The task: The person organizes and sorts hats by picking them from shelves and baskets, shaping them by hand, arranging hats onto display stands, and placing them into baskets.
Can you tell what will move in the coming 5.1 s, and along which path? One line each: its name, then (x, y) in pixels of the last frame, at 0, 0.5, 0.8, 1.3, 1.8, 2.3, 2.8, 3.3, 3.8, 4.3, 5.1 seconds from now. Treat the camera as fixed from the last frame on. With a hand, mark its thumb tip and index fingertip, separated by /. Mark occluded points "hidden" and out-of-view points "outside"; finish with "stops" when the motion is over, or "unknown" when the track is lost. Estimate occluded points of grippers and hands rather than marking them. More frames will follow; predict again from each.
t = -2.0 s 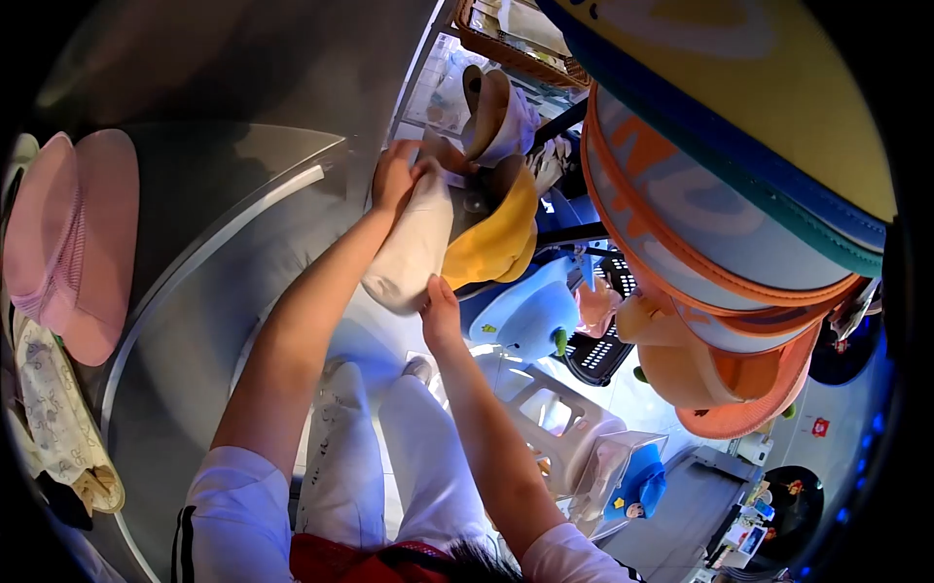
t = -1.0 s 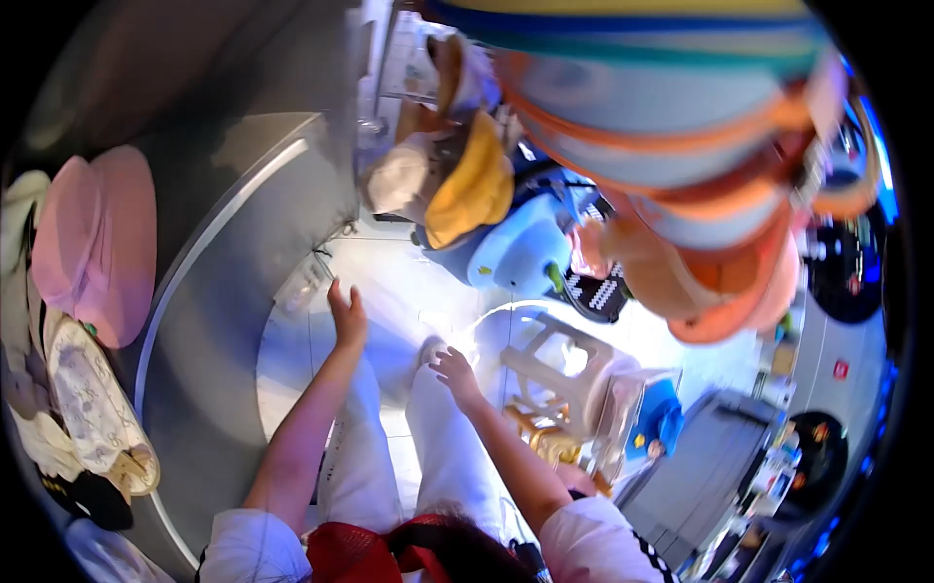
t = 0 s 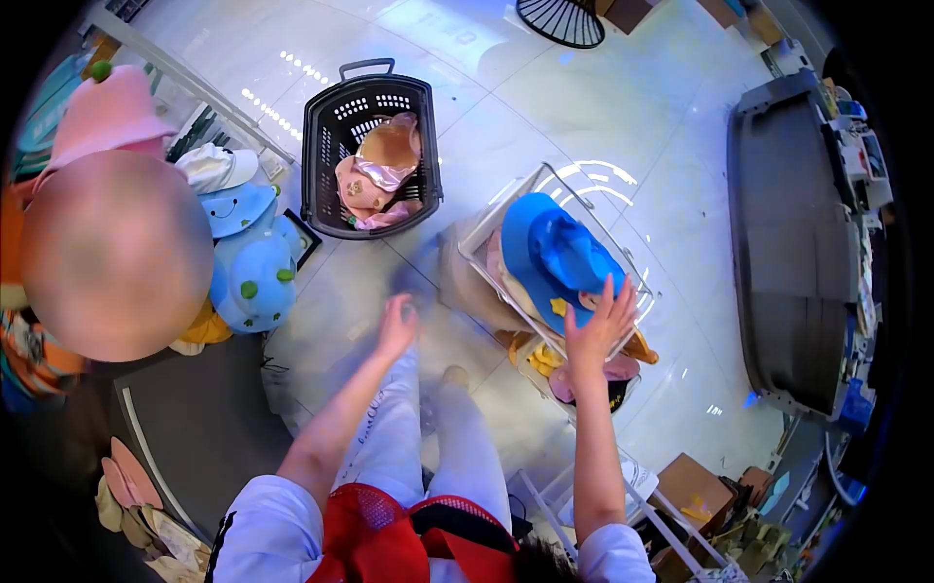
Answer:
blue bucket hat with yellow star: (559, 259) (564, 268) (592, 245) (373, 200) (373, 200) (373, 200) (373, 200) (373, 200) (373, 200) (373, 200) hidden
black plastic shopping basket: (371, 156) (370, 164) (369, 176) (374, 170) (378, 184) stops
cream cap with black lining: (505, 273) (505, 273) (505, 273) (505, 273) (527, 280) (571, 320) (567, 390) (429, 449) (307, 532) (206, 488) (170, 365)
left hand: (414, 315)/(406, 296) (369, 249)/(367, 238) (388, 264)/(386, 246) (380, 251)/(381, 241) (479, 206)/(488, 187) (536, 283)/(548, 278) (600, 297)/(603, 304) (508, 509)/(509, 474) (263, 538)/(263, 532) (177, 486)/(173, 479) (187, 373)/(191, 357)
right hand: (573, 310)/(611, 278) (599, 267)/(601, 257) (601, 216)/(598, 217) (510, 227)/(542, 210) (556, 293)/(563, 282) (622, 341)/(624, 345) (647, 381)/(651, 376) (508, 514)/(493, 464) (282, 539)/(283, 532) (180, 487)/(186, 491) (130, 340)/(135, 342)

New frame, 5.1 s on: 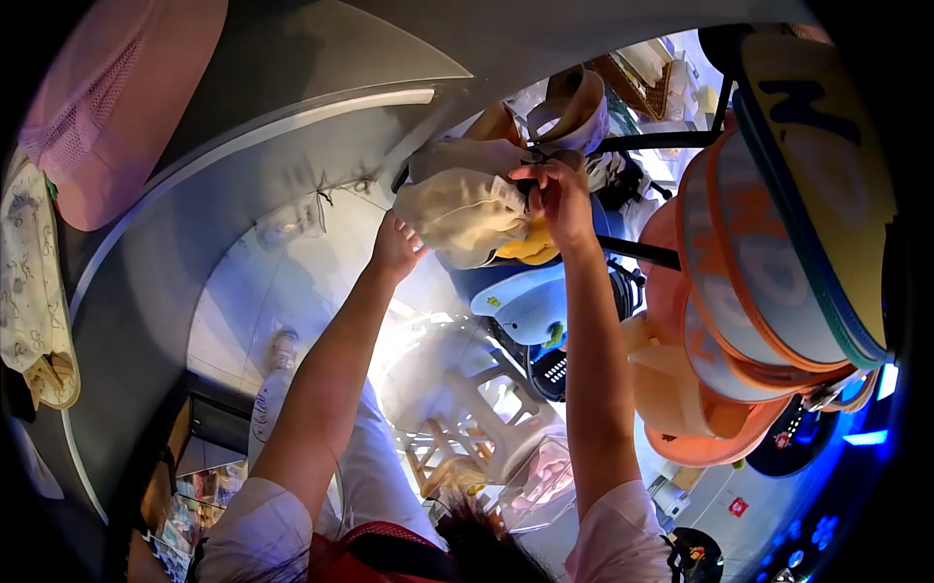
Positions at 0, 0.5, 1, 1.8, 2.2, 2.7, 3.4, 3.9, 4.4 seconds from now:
beige cap: (467, 156) (467, 156) (456, 180) (491, 146) (470, 163) stops
cream cap with black lining: (460, 216) (477, 225) (471, 262) (482, 276) (446, 233) (437, 245) (445, 225) (449, 214) (452, 199)
left hand: (402, 203)/(423, 200) (442, 204)/(449, 186) (459, 252)/(461, 242) (494, 241)/(498, 239) (454, 192)/(458, 187) (441, 193)/(461, 192) (420, 145)/(426, 160) (431, 225)/(402, 196) (432, 207)/(402, 175)
right hand: (549, 166)/(546, 182) (555, 181)/(551, 184) (488, 152)/(507, 149) (547, 120)/(549, 119) (554, 157)/(551, 154) (493, 232)/(474, 220) (511, 228)/(492, 218) (493, 233)/(488, 228) (462, 273)/(465, 267)

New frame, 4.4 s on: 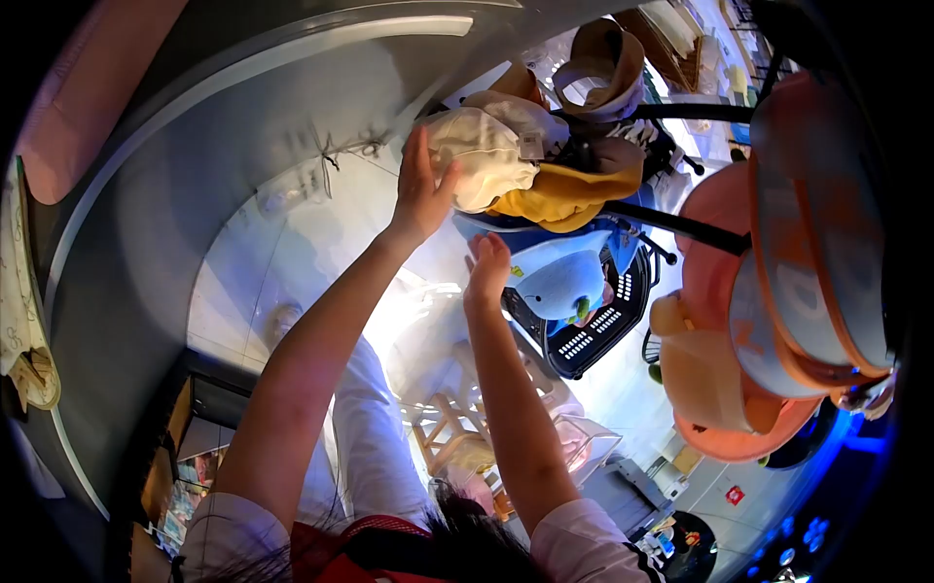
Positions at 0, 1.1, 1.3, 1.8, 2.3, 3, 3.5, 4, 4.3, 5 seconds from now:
cream cap with black lining: (476, 157) (490, 198) stops
pink frilly hat with pompoms: (572, 445) (572, 445) (572, 445) (555, 451) (592, 436) (602, 420) (618, 414) (596, 476) (590, 480) (584, 503)
pink cap with white lining: hidden hidden (569, 527) (543, 500) (587, 504) (599, 504) (622, 494) stops
black bucket hat with pink lining: hidden (471, 499) (471, 499) (465, 493) (464, 535) (526, 557) (564, 482) (564, 473) stops
left hand: (455, 164)/(421, 128) (427, 476)/(442, 449) (542, 500)/(566, 489) (538, 478)/(553, 476) (591, 473)/(595, 469) (630, 449)/(626, 444) (659, 449)/(652, 433) (628, 472)/(623, 466) (630, 471)/(627, 467) (610, 510)/(613, 514)
right hand: (485, 240)/(487, 234) (410, 530)/(416, 526) (425, 536)/(429, 532) (475, 491)/(457, 501) (459, 555)/(454, 551) (528, 577)/(518, 573) (561, 518)/(571, 514) (596, 510)/(598, 510) (584, 518)/(584, 516) (577, 528)/(579, 521)

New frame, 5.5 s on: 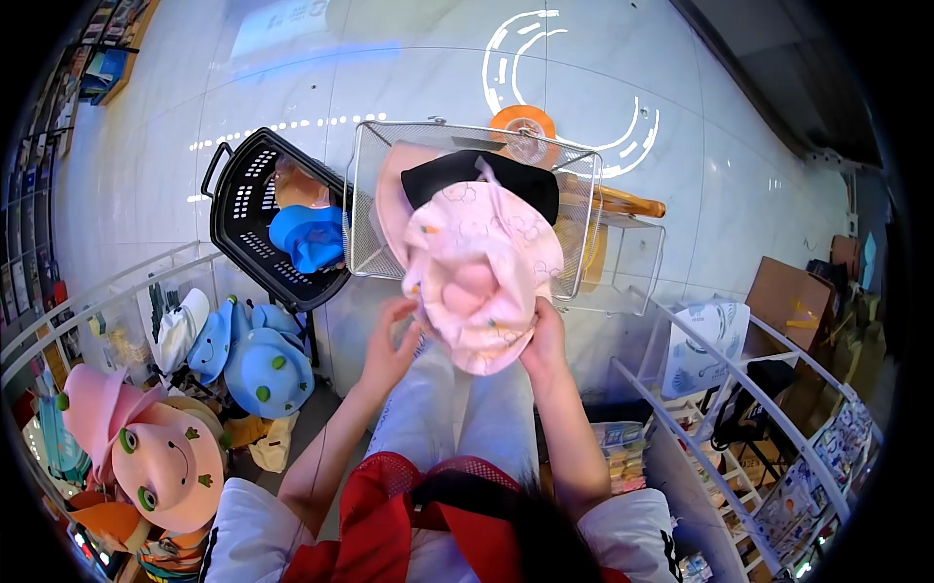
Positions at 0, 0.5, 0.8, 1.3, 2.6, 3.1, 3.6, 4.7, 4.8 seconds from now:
pink frilly hat with pompoms: (479, 274) (466, 312) (451, 323) (365, 286) (618, 426) (525, 485) (371, 467) (251, 562) outside
yellow frilly hat with pompoms: (587, 251) (587, 251) (587, 251) (587, 251) (758, 413) (659, 471) (486, 500) (172, 492) (194, 510)
left hand: (419, 333)/(419, 308) (409, 342)/(399, 298) (386, 344)/(383, 320) (327, 363)/(312, 363) (684, 436)/(681, 415) (644, 480)/(634, 439) (413, 464)/(409, 449) (172, 489)/(165, 504) (168, 505)/(163, 521)
right hand: (527, 299)/(511, 286) (494, 327)/(462, 315) (481, 346)/(468, 325) (592, 271)/(590, 273) (717, 438)/(742, 401) (643, 437)/(629, 430) (548, 446)/(536, 441) (285, 556)/(273, 525) (309, 561)/(297, 536)

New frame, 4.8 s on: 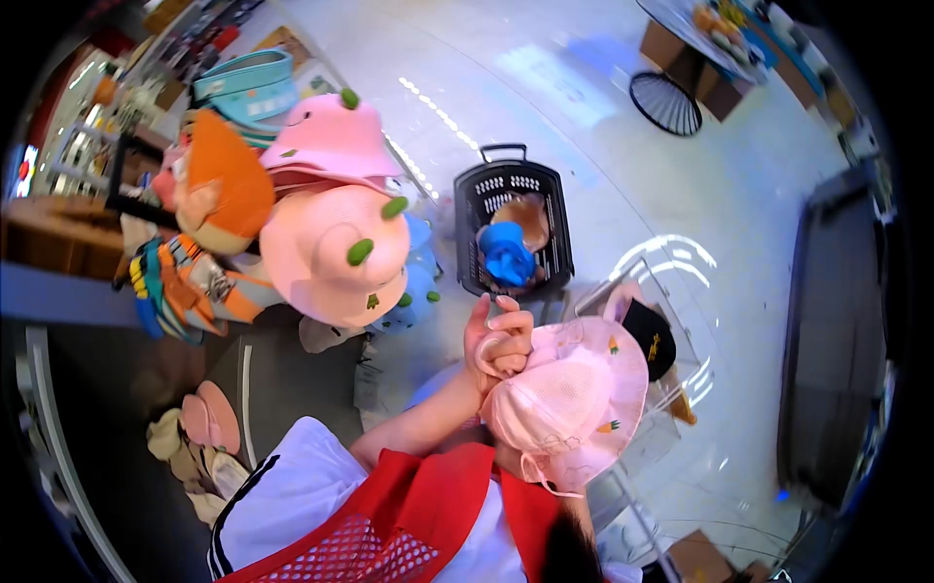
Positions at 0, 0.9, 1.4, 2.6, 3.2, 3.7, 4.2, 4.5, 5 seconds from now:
pink frilly hat with pompoms: (565, 399) (544, 483) (412, 499) (232, 489) (247, 437) (232, 405) (307, 473) (273, 469) (195, 446)
yellow frilly hat with pompoms: (557, 327) (621, 503) (500, 529) (273, 499) (326, 504) (320, 483) (393, 450) (311, 483) (122, 367)
left hand: (483, 297)/(495, 301) (575, 518)/(577, 504) (445, 530)/(439, 524) (266, 501)/(274, 497) (268, 479)/(260, 471) (244, 459)/(242, 448) (394, 523)/(379, 480) (290, 490)/(294, 476) (138, 421)/(137, 396)
right hand: (537, 421)/(537, 401) (580, 499)/(577, 499) (453, 524)/(459, 518) (299, 526)/(269, 512) (291, 478)/(287, 467) (287, 396)/(279, 397) (341, 359)/(333, 366) (272, 372)/(258, 389) (100, 287)/(104, 283)

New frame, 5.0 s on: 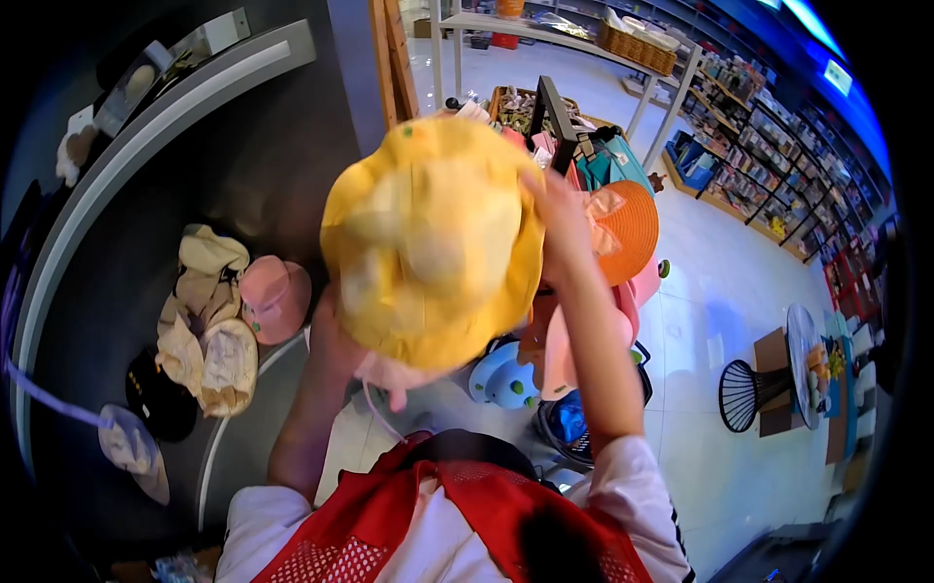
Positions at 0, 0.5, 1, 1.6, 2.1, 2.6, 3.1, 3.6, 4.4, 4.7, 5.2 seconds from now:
pink frilly hat with pompoms: (394, 372) (401, 294) (396, 289) (390, 280) (398, 293) (349, 298) (465, 389) (514, 177) (458, 100) (455, 86) (440, 88)
yellow frilly hat with pompoms: (432, 242) (437, 187) (441, 200) (442, 195) (445, 205) (430, 186) stops
left hand: (340, 278)/(370, 261) (376, 216)/(393, 215) (379, 216)/(396, 215) (376, 204)/(395, 202) (383, 228)/(395, 227) (343, 262)/(347, 273) (419, 388)/(443, 331) (415, 61)/(443, 77) (445, 115)/(435, 109) (431, 115)/(428, 116) (436, 87)/(433, 88)
right hand: (519, 182)/(506, 175) (483, 141)/(483, 144) (481, 155)/(483, 152) (469, 136)/(471, 135) (471, 151)/(469, 149) (367, 343)/(366, 310) (498, 387)/(485, 369) (608, 139)/(596, 143) (501, 106)/(500, 111) (482, 100)/(488, 107) (487, 98)/(492, 99)

